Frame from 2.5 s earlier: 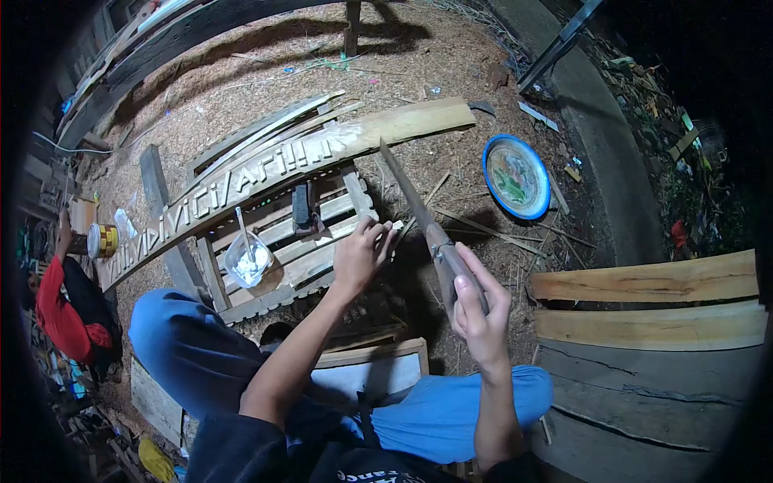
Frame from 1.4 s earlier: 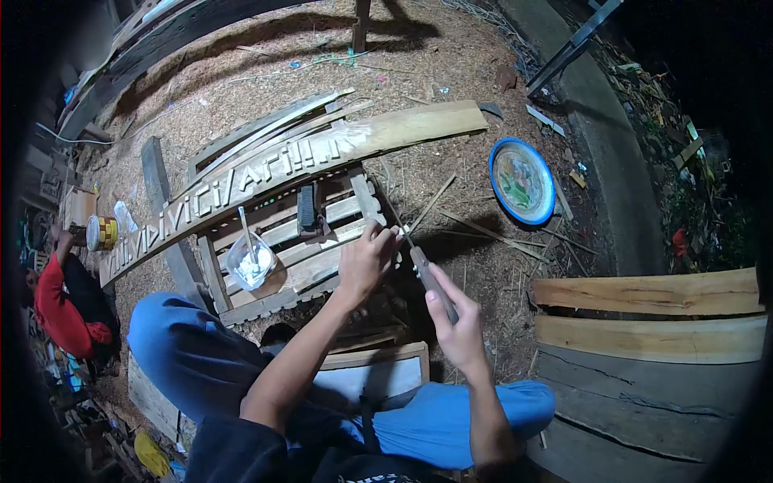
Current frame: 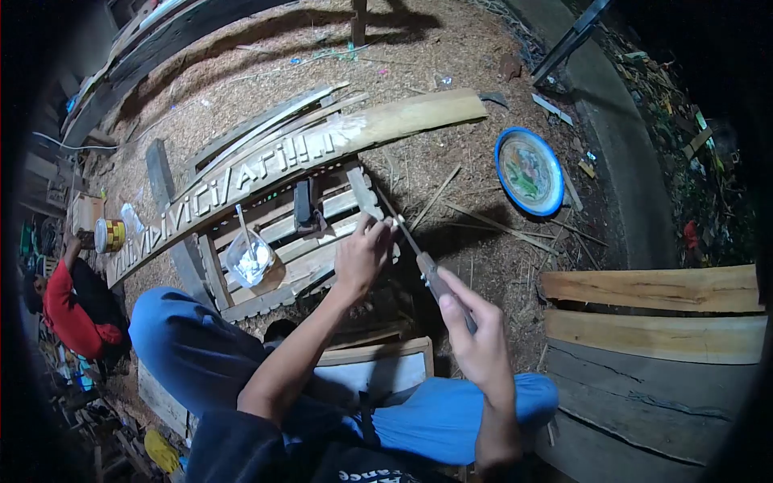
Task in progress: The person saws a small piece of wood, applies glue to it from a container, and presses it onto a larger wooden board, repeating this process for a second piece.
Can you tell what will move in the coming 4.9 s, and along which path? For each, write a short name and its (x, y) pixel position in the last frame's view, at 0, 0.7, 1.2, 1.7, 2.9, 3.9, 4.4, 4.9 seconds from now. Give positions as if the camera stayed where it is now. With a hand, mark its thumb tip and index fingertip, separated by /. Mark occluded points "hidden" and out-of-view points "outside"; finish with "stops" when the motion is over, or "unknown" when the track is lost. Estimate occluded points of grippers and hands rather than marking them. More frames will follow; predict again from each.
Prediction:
hand saw with wooden handle: (422, 257) (410, 246) (401, 237) (421, 247) (405, 243) (395, 245) (396, 249) (398, 252)
left hand: (392, 233)/(386, 224) (393, 232)/(387, 224) (390, 229)/(385, 222) (386, 225)/(381, 215) (381, 238)/(388, 217) (378, 245)/(385, 220) (378, 241)/(382, 221) (381, 239)/(381, 223)
right hand: (444, 294)/(443, 270) (430, 271)/(430, 249) (414, 267)/(420, 242) (443, 274)/(446, 253) (423, 275)/(427, 254) (400, 287)/(406, 264) (399, 297)/(405, 275) (400, 297)/(408, 276)

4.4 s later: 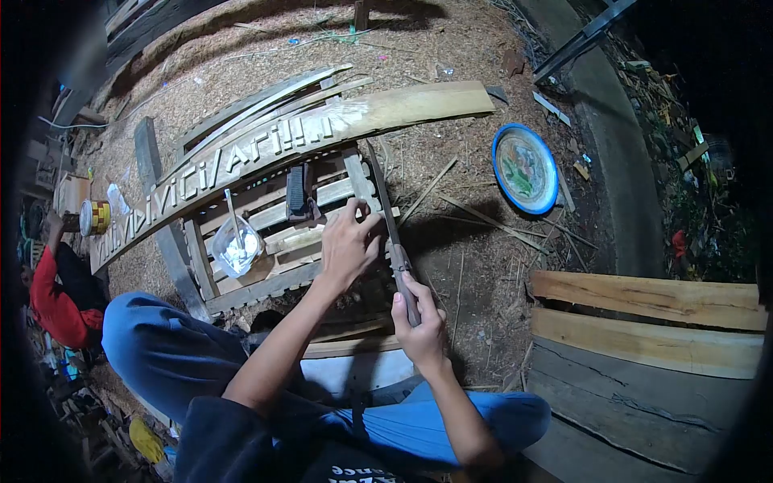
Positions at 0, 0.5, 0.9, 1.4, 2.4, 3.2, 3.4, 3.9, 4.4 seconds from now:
hand saw with wooden handle: (395, 244) (398, 248) (400, 252) (402, 260) (402, 248) (407, 249) (408, 262) (407, 259) (403, 251)
right hand: (396, 294)/(403, 272) (398, 295)/(406, 273) (403, 297)/(411, 277) (403, 304)/(411, 282) (406, 295)/(413, 273) (415, 294)/(420, 275) (416, 306)/(421, 287) (414, 303)/(420, 284) (408, 298)/(414, 279)

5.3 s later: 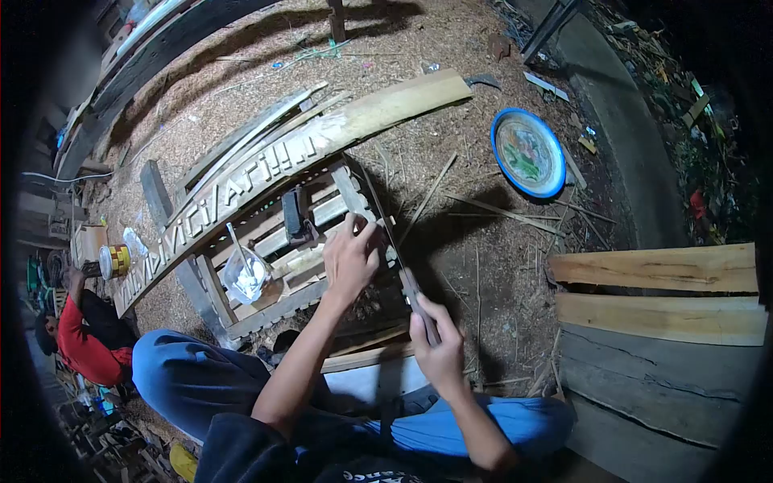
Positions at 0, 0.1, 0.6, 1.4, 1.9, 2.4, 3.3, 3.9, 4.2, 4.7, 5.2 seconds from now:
hand saw with wooden handle: (402, 267) (405, 276) (407, 269) (396, 252) (402, 270) (404, 269) (424, 228) (426, 225) (402, 197) (383, 139) (369, 126)
thin pale wooden strip: (325, 251) (324, 250) (325, 251) (325, 252) (326, 252) (325, 254) (317, 270) (214, 262) (204, 244) (239, 246) (249, 226)
left hand: (372, 247)/(373, 222) (371, 247)/(373, 222) (371, 247)/(372, 221) (371, 248)/(373, 223) (372, 245)/(375, 221) (372, 244)/(374, 223) (385, 240)/(383, 214) (274, 246)/(271, 188) (262, 232)/(261, 170) (297, 262)/(287, 223) (303, 239)/(298, 209)
right hand: (412, 314)/(416, 294) (414, 323)/(421, 303) (415, 313)/(420, 293) (407, 296)/(409, 276) (414, 315)/(419, 296) (414, 313)/(419, 291) (441, 269)/(438, 253) (460, 258)/(450, 252) (401, 224)/(411, 208) (366, 257)/(374, 227) (343, 240)/(366, 192)

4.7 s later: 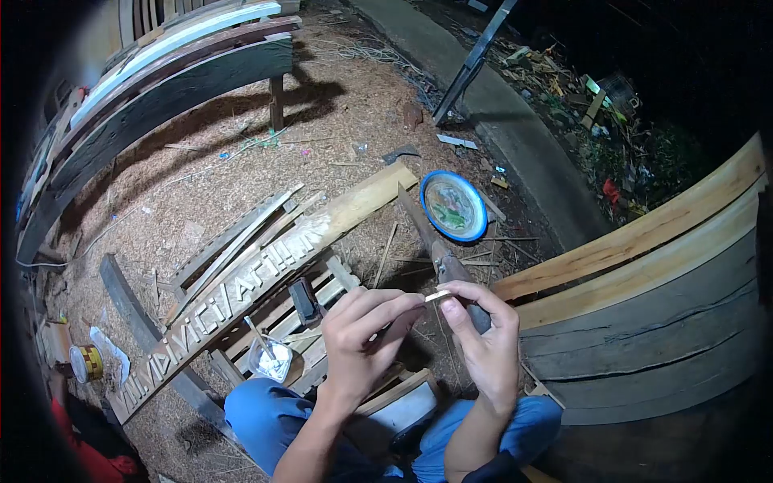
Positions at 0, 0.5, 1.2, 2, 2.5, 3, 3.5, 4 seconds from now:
hand saw with wooden handle: (440, 251) (428, 245) (405, 224) (443, 275) (406, 298) (398, 305) (390, 301) (385, 299)
thin pale wooden strip: (368, 316) (367, 305) (346, 311) (335, 329) (332, 332) (327, 331) stops
left hand: (411, 314)/(418, 294) (403, 304)/(411, 288) (407, 296)/(411, 271) (376, 305)/(375, 294) (370, 308)/(368, 296) (364, 314)/(372, 290) stops
right hand: (447, 300)/(442, 289) (431, 297)/(432, 275) (426, 280)/(427, 268) (465, 299)/(468, 277) (426, 313)/(422, 301) (420, 323)/(419, 310) (412, 318)/(411, 309) (405, 318)/(406, 308)

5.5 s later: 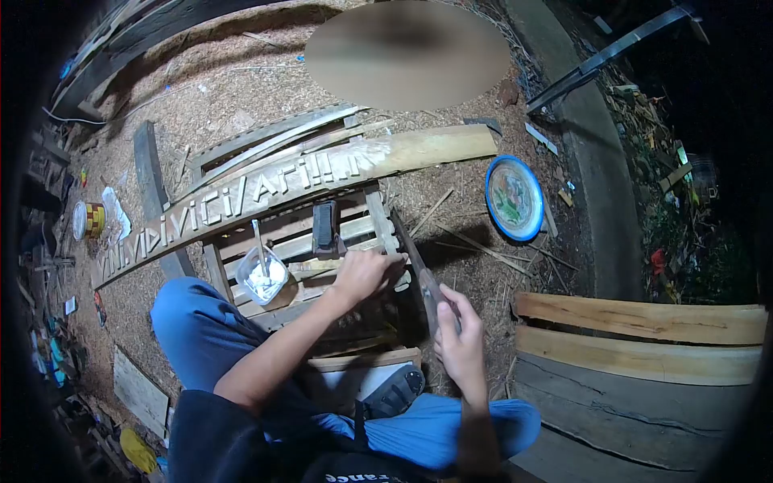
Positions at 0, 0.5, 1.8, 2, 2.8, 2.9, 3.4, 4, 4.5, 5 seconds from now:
hand saw with wooden handle: (424, 275) (424, 277) (423, 277) (424, 278) (422, 267) (428, 287) (419, 267) (418, 267) (427, 294) (417, 265)
right hand: (441, 299)/(440, 285) (439, 303)/(438, 289) (437, 297)/(436, 284) (439, 302)/(437, 288) (436, 293)/(436, 279) (444, 317)/(443, 299) (431, 293)/(433, 277) (432, 298)/(434, 282) (443, 326)/(443, 312) (430, 291)/(432, 277)

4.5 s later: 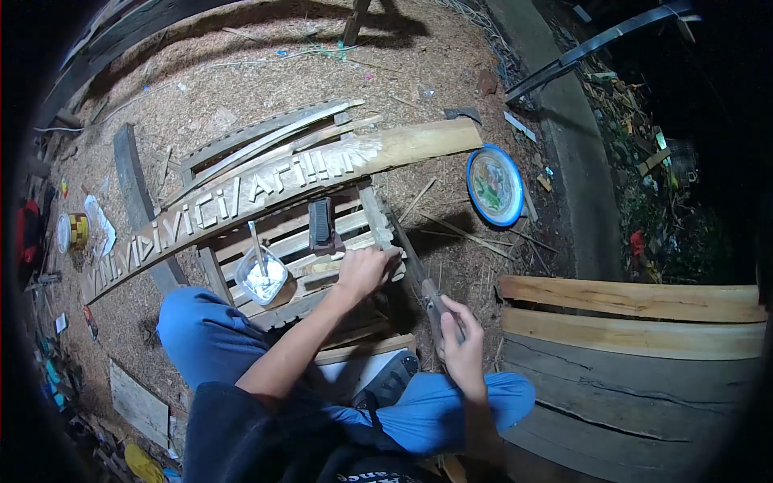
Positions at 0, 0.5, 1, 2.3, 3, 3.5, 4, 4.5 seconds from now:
hand saw with wooden handle: (425, 283) (415, 256) (423, 273) (422, 264) (422, 258) (440, 288) (442, 285) (428, 264)
right hand: (443, 311)/(441, 299) (429, 279)/(429, 266) (441, 298)/(440, 282) (437, 287)/(435, 273) (435, 280)/(435, 266) (459, 307)/(455, 295) (459, 301)/(454, 287) (449, 274)/(444, 264)

